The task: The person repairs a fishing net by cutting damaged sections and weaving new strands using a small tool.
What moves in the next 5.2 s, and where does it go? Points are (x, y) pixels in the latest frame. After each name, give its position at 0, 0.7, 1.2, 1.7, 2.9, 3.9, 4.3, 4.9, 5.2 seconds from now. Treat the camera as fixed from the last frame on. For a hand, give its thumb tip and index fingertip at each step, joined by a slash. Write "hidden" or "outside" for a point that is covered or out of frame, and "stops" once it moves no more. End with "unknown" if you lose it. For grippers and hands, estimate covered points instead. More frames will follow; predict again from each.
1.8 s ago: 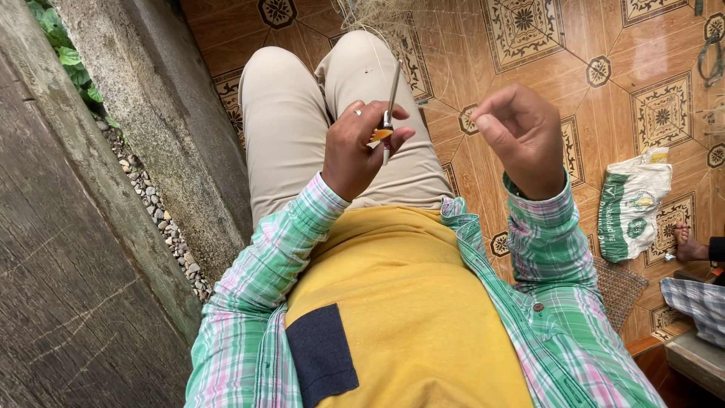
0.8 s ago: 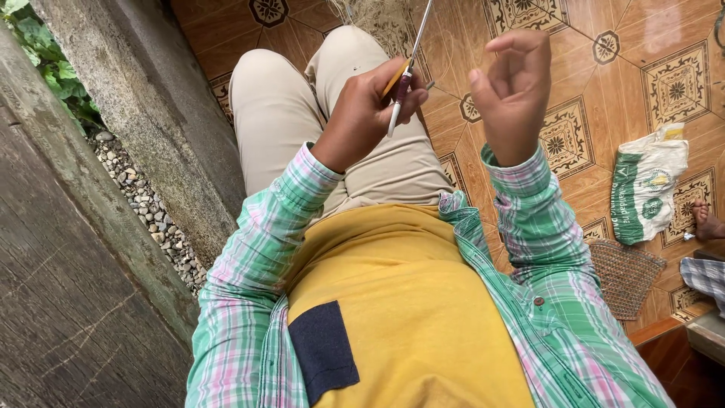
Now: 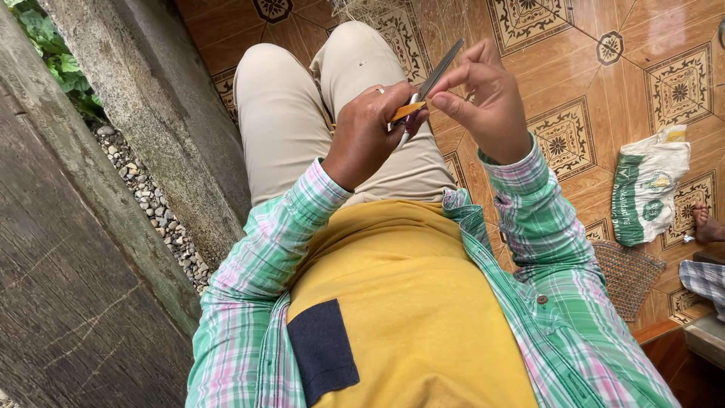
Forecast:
metal scissors: (420, 95) (426, 127) (447, 135) (455, 132) (425, 162) (382, 173) (379, 165) (352, 188) (315, 189)
orange netting needle: (404, 111) (409, 142) (422, 147) (429, 147) (403, 159) (367, 166) (372, 155) (346, 169) (346, 166)
pale nylon fishing net: (368, 9) (374, 2) (382, 4) (389, 5) outside outside outside outside outside
left hand: (427, 110)/(408, 110) (429, 146)/(419, 120) (434, 158)/(431, 135) (429, 150)/(431, 134) (407, 173)/(400, 146) (360, 170)/(358, 173) (364, 182)/(374, 143) (344, 190)/(344, 180) (346, 192)/(349, 164)
right hand: (430, 95)/(434, 90) (487, 100)/(491, 99) (501, 109)/(500, 107) (504, 116)/(503, 107) (530, 86)/(532, 86) (574, 62)/(576, 59) (571, 51)/(570, 43) (566, 47)/(561, 39) (578, 54)/(573, 45)

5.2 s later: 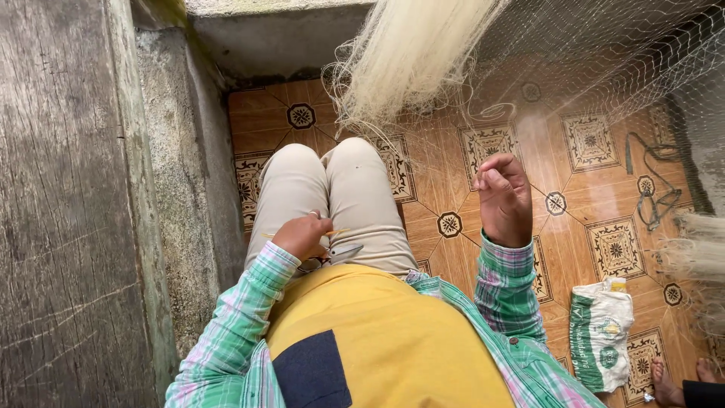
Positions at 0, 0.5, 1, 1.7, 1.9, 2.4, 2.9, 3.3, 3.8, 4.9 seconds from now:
orange netting needle: (328, 233) (373, 203) (360, 207) (355, 225) (358, 226) (358, 228) (354, 224) stops
pale nylon fishing net: (424, 54) (421, 70) (422, 75) (409, 91) (404, 92) (398, 99) (391, 104) (388, 104) (388, 107) (395, 111)
left hand: (324, 256)/(331, 233) (373, 199)/(390, 180) (376, 210)/(393, 190) (375, 230)/(392, 209) (378, 233)/(395, 210) (378, 231)/(393, 212) (370, 222)/(375, 216) (366, 220)/(370, 217) stops
right hand: (489, 173)/(487, 167) (459, 205)/(462, 189) (456, 195)/(464, 182) (446, 198)/(444, 189) (444, 208)/(427, 186) (434, 197)/(428, 186) (458, 179)/(464, 181) (456, 187)/(468, 178) (438, 198)/(436, 201) (432, 193)/(428, 185)

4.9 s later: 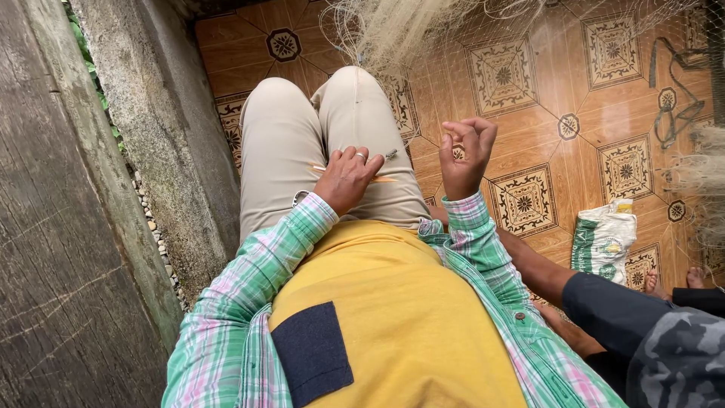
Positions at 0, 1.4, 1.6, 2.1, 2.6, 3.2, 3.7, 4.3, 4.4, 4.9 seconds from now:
orange netting needle: (356, 175) (374, 169) (370, 139) (389, 119) (364, 118) (354, 128) (364, 130) (360, 125) stops
pale nylon fishing net: (401, 29) (384, 34) (386, 36) (396, 42) (395, 42) (396, 46) (390, 48) (387, 49) (386, 49) (381, 47)
left hand: (374, 170)/(374, 165) (382, 161)/(391, 145) (379, 134)/(388, 123) (416, 124)/(415, 123) (387, 115)/(392, 123) (373, 111)/(376, 117) (403, 147)/(403, 125) (399, 138)/(398, 133) stops
right hand: (448, 133)/(444, 124) (412, 131)/(416, 132) (420, 142)/(424, 142) (431, 142)/(433, 142) (429, 136)/(432, 135) (419, 136)/(423, 136) (409, 141)/(413, 140) (425, 138)/(423, 139) (429, 142)/(420, 135) (441, 138)/(421, 116)

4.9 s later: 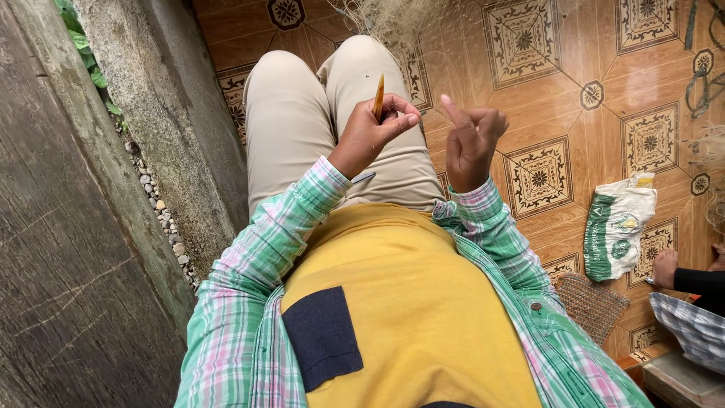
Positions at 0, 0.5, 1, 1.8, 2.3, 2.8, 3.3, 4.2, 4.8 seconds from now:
orange netting needle: (378, 102) (378, 99) (380, 105) (382, 98) (387, 95) (390, 97) (393, 100) (392, 111) (400, 118)
left hand: (419, 120)/(417, 114) (417, 117)/(416, 111) (420, 127)/(418, 121) (422, 116)/(418, 118) (427, 114)/(427, 109) (430, 120)/(427, 115) (431, 124)/(430, 119) (428, 128)/(427, 131) (436, 139)/(434, 140)
right hand: (463, 121)/(442, 97) (461, 129)/(433, 110) (463, 125)/(443, 89) (500, 105)/(503, 110) (497, 110)/(542, 91) (491, 115)/(453, 104) (488, 108)/(451, 96) (465, 129)/(445, 125) (449, 132)/(441, 130)

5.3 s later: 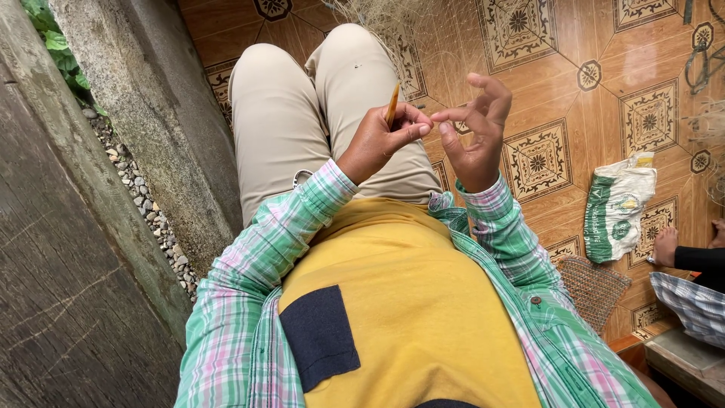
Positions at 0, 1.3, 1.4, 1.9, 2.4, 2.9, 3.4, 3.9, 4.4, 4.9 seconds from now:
orange netting needle: (391, 110) (390, 108) (391, 108) (394, 113) (376, 108) (379, 109) (390, 124) (383, 126) (390, 136) (395, 133)
pale nylon fishing net: (383, 11) (385, 10) (385, 11) (383, 11) (385, 10) (390, 5) (414, 5) (429, 6) (434, 13) (426, 11)
left hand: (430, 128)/(427, 128) (428, 128)/(429, 123) (428, 129)/(430, 124) (431, 133)/(431, 128) (417, 120)/(418, 117) (416, 121)/(415, 125) (420, 141)/(412, 142) (417, 131)/(421, 127) (417, 135)/(420, 134) (423, 135)/(425, 133)
right hand: (442, 120)/(435, 117) (448, 123)/(432, 109) (441, 120)/(431, 110) (428, 117)/(436, 118) (447, 113)/(452, 114) (446, 112)/(452, 114) (437, 119)/(435, 112) (433, 129)/(430, 120) (436, 130)/(432, 119) (430, 130)/(436, 126)

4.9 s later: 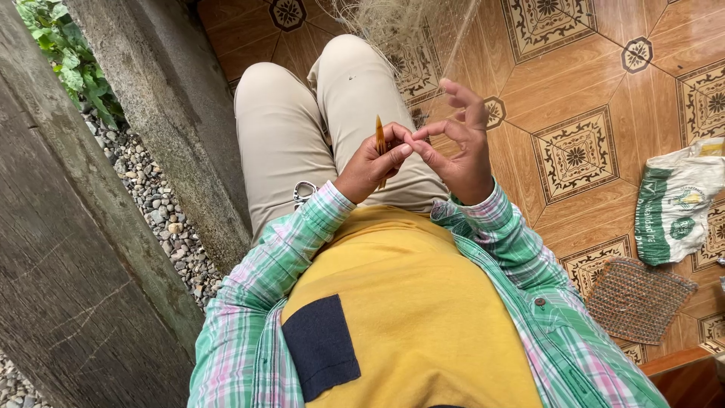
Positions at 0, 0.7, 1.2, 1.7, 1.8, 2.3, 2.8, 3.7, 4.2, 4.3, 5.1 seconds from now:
orange netting needle: (381, 145) (317, 118) (396, 126) (386, 144) (389, 144) (373, 132) (404, 165) (394, 142) (355, 133) (358, 134) (348, 128)
pale nylon fishing net: (399, 23) (377, 19) (361, 20) (357, 27) (359, 27) (370, 23) (361, 19) (375, 24) (368, 27) stops
left hand: (409, 146)/(412, 143) (342, 110)/(348, 102) (425, 139)/(424, 104) (382, 139)/(398, 135) (383, 138)/(405, 132) (396, 124)/(396, 114) (428, 158)/(441, 150) (419, 153)/(424, 141) (394, 143)/(386, 138) (398, 147)/(385, 136) (396, 144)/(366, 112)
right hand: (410, 142)/(417, 138) (420, 139)/(424, 138) (421, 149)/(426, 142) (409, 150)/(414, 147) (408, 150)/(412, 147) (413, 146)/(417, 143) (444, 156)/(452, 154) (422, 160)/(428, 157) (403, 146)/(407, 144) (399, 148)/(404, 147) (396, 146)/(403, 146)

